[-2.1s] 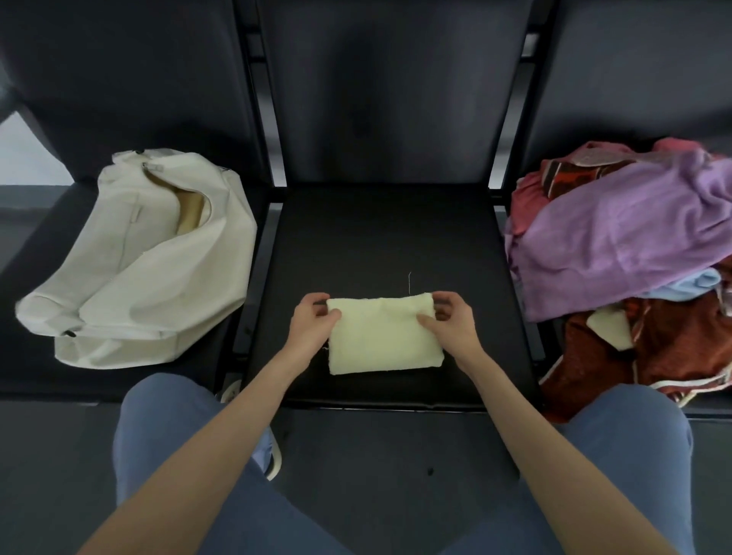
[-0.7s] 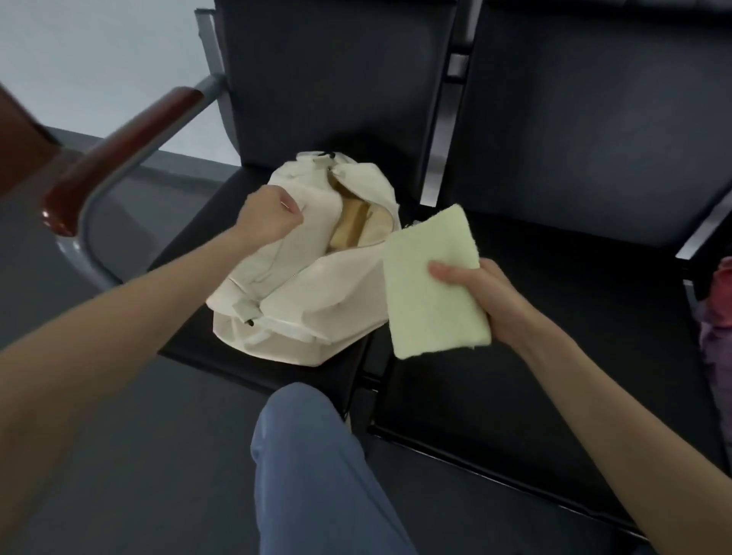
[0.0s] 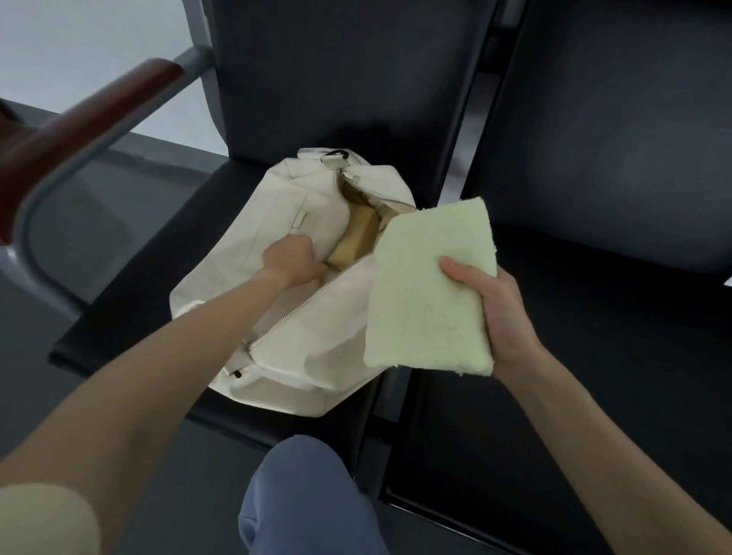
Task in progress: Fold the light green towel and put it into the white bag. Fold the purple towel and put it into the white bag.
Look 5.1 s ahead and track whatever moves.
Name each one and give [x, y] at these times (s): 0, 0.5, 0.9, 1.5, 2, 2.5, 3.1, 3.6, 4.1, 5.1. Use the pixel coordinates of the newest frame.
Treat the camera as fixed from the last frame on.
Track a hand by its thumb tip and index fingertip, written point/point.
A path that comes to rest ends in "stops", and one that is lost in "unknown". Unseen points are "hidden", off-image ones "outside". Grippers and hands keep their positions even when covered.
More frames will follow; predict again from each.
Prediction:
light green towel: [430, 291] [357, 253] [265, 232] [303, 186] [309, 202] [296, 201] [296, 201] hidden hidden hidden
white bag: [300, 284] [286, 270] [297, 279] [315, 283] [324, 285] [316, 278] [288, 241] stops
left hand: [326, 267]/[304, 264] [237, 153]/[235, 164] [205, 137]/[202, 150] [196, 136]/[198, 150] [194, 139]/[193, 156] [200, 148]/[195, 183] [475, 231]/[456, 181] outside outside outside
right hand: [441, 263]/[438, 252] [373, 205]/[370, 202] [277, 210]/[287, 209] [281, 187]/[300, 186] [294, 225]/[297, 224] [285, 218]/[291, 213] [706, 335]/[682, 324] outside outside outside

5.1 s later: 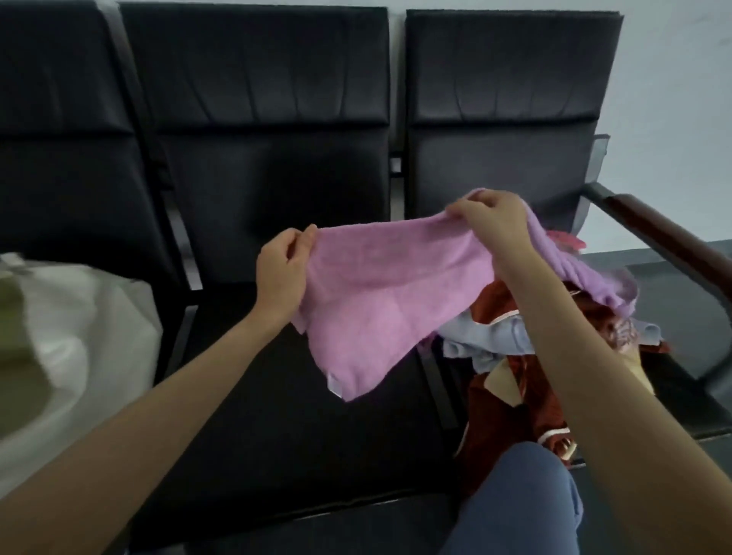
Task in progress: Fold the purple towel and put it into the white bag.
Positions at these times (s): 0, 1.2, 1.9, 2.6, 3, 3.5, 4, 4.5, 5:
purple towel: [400, 280] [310, 395] [309, 421] [305, 424] [293, 423] [312, 422] [313, 423] [311, 425] [307, 432]
left hand: [312, 229]/[315, 257] [303, 446]/[303, 426] [270, 479]/[271, 482] [188, 405]/[184, 405] [210, 369]/[208, 375] [260, 436]/[260, 434] [284, 402]/[290, 405] [297, 397]/[300, 392] [292, 399]/[295, 393]
right hand: [448, 208]/[445, 216] [397, 371]/[401, 369] [373, 395]/[382, 393] [350, 382]/[353, 378] [316, 462]/[309, 464] [347, 441]/[356, 462] [361, 400]/[365, 396] [329, 418]/[325, 400] [314, 401]/[312, 392]

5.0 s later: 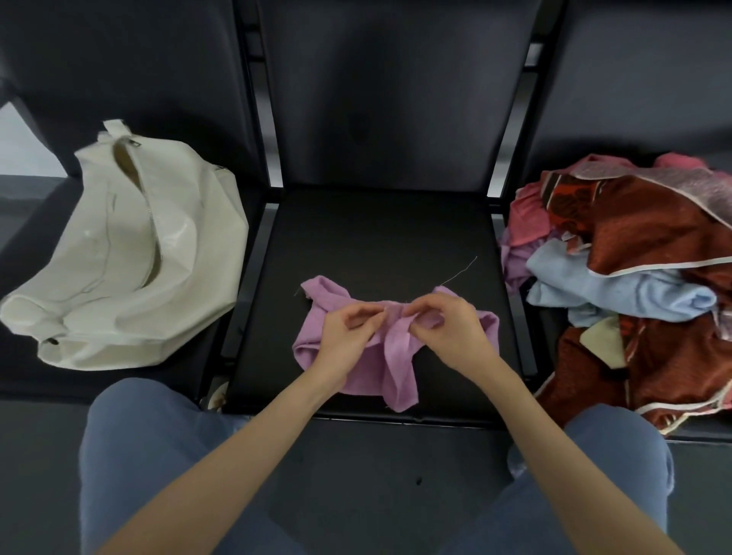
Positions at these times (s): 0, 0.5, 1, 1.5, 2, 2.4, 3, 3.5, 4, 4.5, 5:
purple towel: [391, 349] [383, 349] [385, 337] [429, 324] [487, 288] [450, 292] [431, 146] [385, 288] [378, 304] [380, 296] [384, 303]
left hand: [384, 315]/[387, 310] [387, 314]/[392, 304] [328, 351]/[325, 348] [312, 336]/[316, 331] [269, 124]/[282, 124] [249, 117]/[249, 124] [232, 44]/[257, 42] [254, 340]/[273, 338] [387, 411]/[385, 370] [452, 374]/[443, 369] [448, 399]/[441, 397]
right hand: [408, 322]/[406, 313] [395, 312]/[393, 301] [440, 288]/[439, 287] [541, 261]/[538, 261] outside/[723, 218] [694, 174]/[691, 193] [616, 101]/[620, 111] [474, 343]/[481, 346] [465, 390]/[471, 383] [480, 291]/[484, 298] [473, 256]/[483, 257]

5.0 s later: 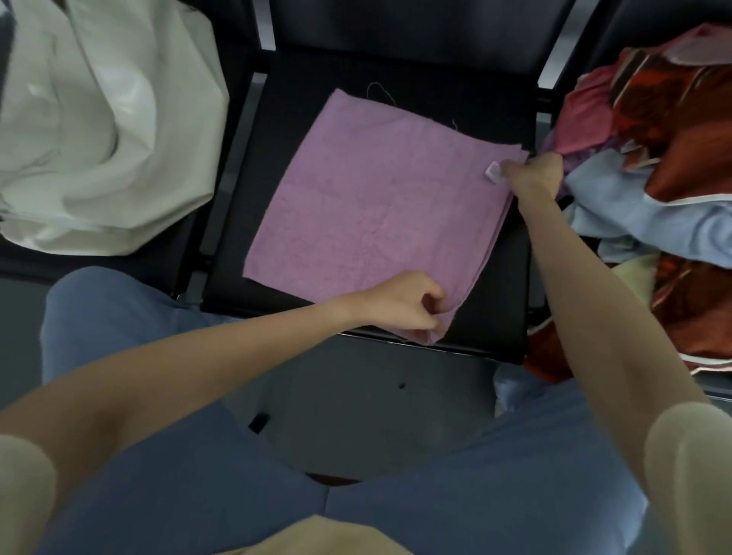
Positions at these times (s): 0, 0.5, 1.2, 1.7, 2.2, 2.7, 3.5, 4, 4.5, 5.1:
purple towel: [383, 212] [344, 211] [324, 216] [338, 219] [332, 249] [349, 231] [344, 256] [353, 234] [353, 233] [258, 203]
left hand: [438, 326]/[431, 323] [357, 301]/[350, 300] [273, 277]/[261, 286] [289, 278]/[274, 277] [285, 295]/[288, 286] [314, 233]/[310, 231] [306, 302]/[304, 301] [316, 194]/[314, 179] [327, 226]/[306, 221] [253, 155]/[236, 151]
right hand: [501, 164]/[513, 166] [458, 90]/[460, 91] [343, 116]/[348, 122] [368, 294]/[392, 302] [400, 304]/[397, 300] [397, 241]/[409, 246] [404, 301]/[410, 308] [404, 190]/[407, 188] [397, 228]/[413, 230] [302, 260]/[296, 183]

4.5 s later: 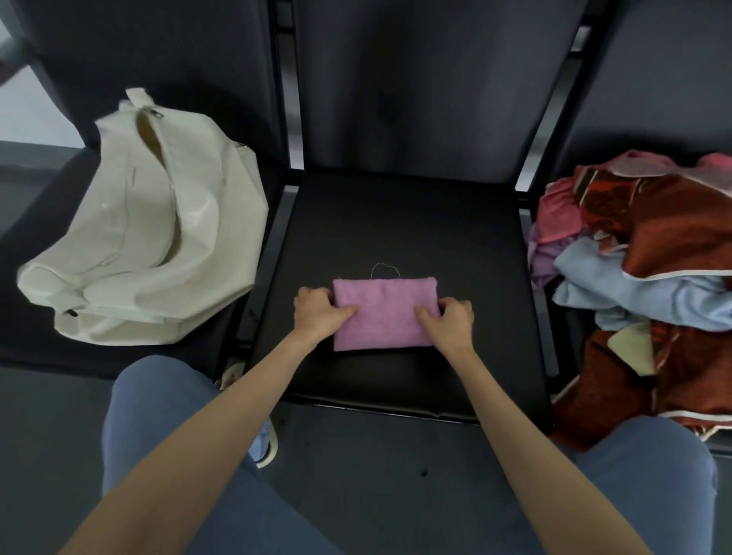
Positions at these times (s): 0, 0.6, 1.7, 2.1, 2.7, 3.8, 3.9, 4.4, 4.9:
white bag: [154, 229] [154, 229] [162, 235] [142, 233] [136, 242] [164, 243] [168, 242] [189, 211] [189, 211]
purple towel: [385, 314] [331, 290] [241, 222] [190, 159] [104, 121] [112, 155] [102, 153] [121, 160] [121, 160]
left hand: [357, 308]/[337, 305] [314, 254]/[299, 251] [177, 226]/[160, 223] [47, 153]/[54, 181] outside outside outside/[1, 155] [81, 146]/[33, 110] [428, 210]/[423, 166]
right hand: [418, 308]/[431, 308] [351, 339]/[344, 274] [263, 205]/[264, 194] [203, 151]/[200, 132] [106, 152]/[86, 104] [126, 186]/[116, 149] [131, 196]/[105, 159] [250, 210]/[230, 173] [566, 288]/[578, 260]

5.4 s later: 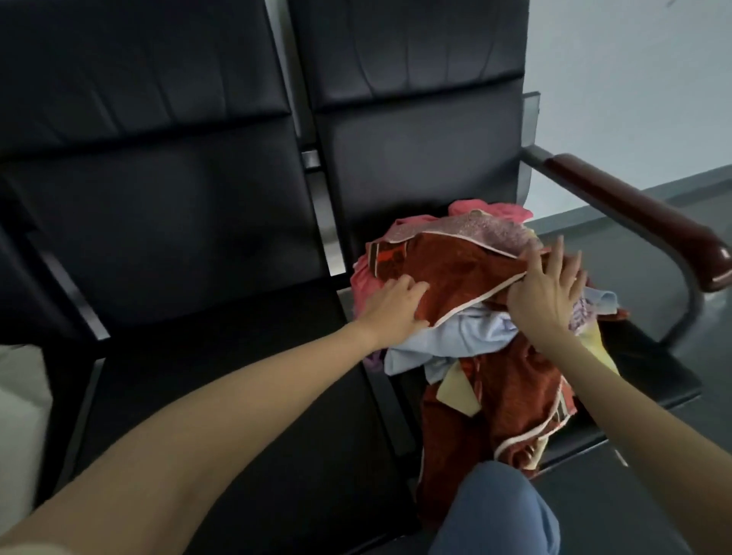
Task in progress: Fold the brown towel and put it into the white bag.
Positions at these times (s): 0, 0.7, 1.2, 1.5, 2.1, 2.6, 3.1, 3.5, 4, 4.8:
brown towel with white trim: [457, 272] [426, 253] [252, 413] [244, 444] [241, 451] [241, 449] [258, 459] [262, 459] [241, 479] [252, 471]
left hand: [427, 318]/[426, 282] [368, 211]/[377, 213] [158, 351]/[165, 357] [128, 466]/[132, 468] outside/[120, 544] [168, 418]/[163, 407] [215, 462]/[226, 438] [210, 418]/[182, 411] [222, 411]/[214, 382] [141, 518]/[139, 499]
right hand: [523, 289]/[534, 241] [501, 271]/[502, 258] [332, 423]/[323, 396] [265, 541]/[265, 513] [301, 443]/[312, 443] [264, 470]/[262, 471] [305, 491]/[286, 482] [299, 479]/[290, 474] [250, 423]/[250, 375] [282, 424]/[284, 409]

